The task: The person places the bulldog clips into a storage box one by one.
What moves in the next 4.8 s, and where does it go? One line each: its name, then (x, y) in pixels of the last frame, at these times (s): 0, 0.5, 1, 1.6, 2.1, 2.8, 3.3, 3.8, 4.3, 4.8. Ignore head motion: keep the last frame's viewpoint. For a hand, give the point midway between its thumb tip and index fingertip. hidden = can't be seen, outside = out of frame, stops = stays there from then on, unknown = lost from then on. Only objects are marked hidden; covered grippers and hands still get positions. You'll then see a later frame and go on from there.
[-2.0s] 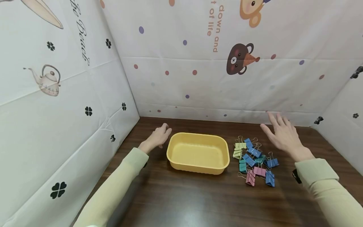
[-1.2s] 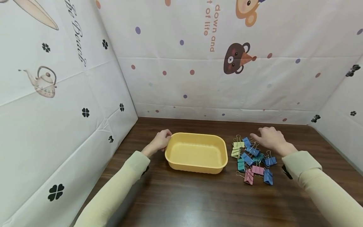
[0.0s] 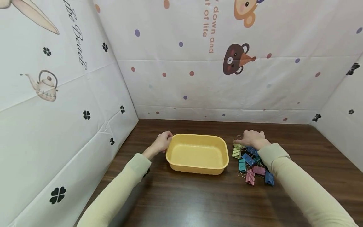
yellow bulldog clip: (238, 145) (238, 146) (238, 147) (240, 142) (236, 136) (228, 132) (221, 132) (212, 132) (204, 136) (197, 140)
right hand: (242, 144) (241, 144) (241, 145) (243, 141) (240, 137) (233, 133) (225, 131) (216, 133) (208, 136) (200, 140)

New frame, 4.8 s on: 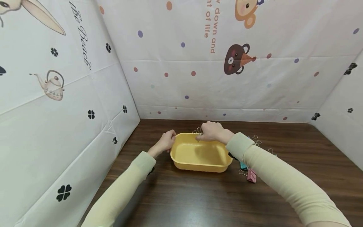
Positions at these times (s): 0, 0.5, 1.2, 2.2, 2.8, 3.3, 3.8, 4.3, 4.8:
yellow bulldog clip: (199, 139) (193, 143) (189, 148) (188, 151) stops
pink bulldog clip: (252, 176) (252, 176) (252, 176) (252, 176) (252, 176) (252, 176) (252, 177) (251, 176) (246, 167)
right hand: (202, 139) (197, 143) (192, 147) (213, 137) (229, 153) (247, 171) (254, 183) (254, 182) (250, 173)

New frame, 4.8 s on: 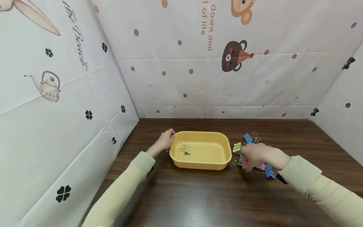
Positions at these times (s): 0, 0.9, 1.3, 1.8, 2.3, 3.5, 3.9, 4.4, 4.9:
pink bulldog clip: (245, 164) (229, 144) (218, 140) (208, 138) (203, 140) (199, 144) (199, 145) (201, 150) (201, 150)
right hand: (249, 170) (232, 148) (220, 144) (212, 141) (205, 144) (201, 149) (201, 150) (202, 147) (209, 139)

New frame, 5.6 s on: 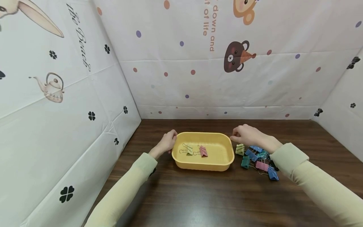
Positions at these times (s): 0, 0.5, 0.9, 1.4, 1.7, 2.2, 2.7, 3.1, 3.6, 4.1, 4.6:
teal bulldog clip: (246, 162) (246, 162) (246, 162) (246, 162) (245, 162) (244, 157) (242, 151) (239, 147) (235, 142) (231, 140) (226, 140)
right hand: (233, 140) (241, 152) (249, 162) (250, 165) (251, 165) (249, 161) (245, 155) (241, 149) (237, 144) (232, 142) (228, 141)

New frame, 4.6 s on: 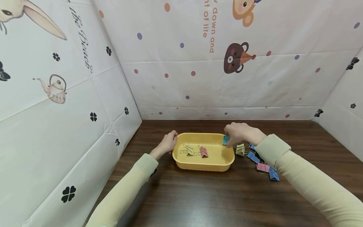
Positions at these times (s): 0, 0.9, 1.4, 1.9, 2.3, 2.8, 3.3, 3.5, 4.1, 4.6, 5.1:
teal bulldog clip: (226, 140) (219, 140) (216, 143) (213, 145) (212, 146) (211, 153) stops
right hand: (228, 142) (221, 143) (219, 145) (217, 146) (216, 149) (216, 149) (224, 138) (229, 135) (239, 138) (241, 150) (244, 152)

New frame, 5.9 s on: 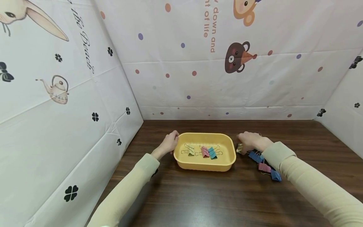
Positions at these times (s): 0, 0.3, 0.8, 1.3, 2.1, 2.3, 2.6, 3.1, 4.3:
yellow bulldog clip: (240, 149) (239, 146) (237, 142) (236, 138) (236, 134) (235, 134) (232, 132) (226, 133) (210, 139)
right hand: (242, 148) (242, 146) (239, 141) (239, 138) (238, 133) (236, 133) (233, 132) (227, 132) (210, 139)

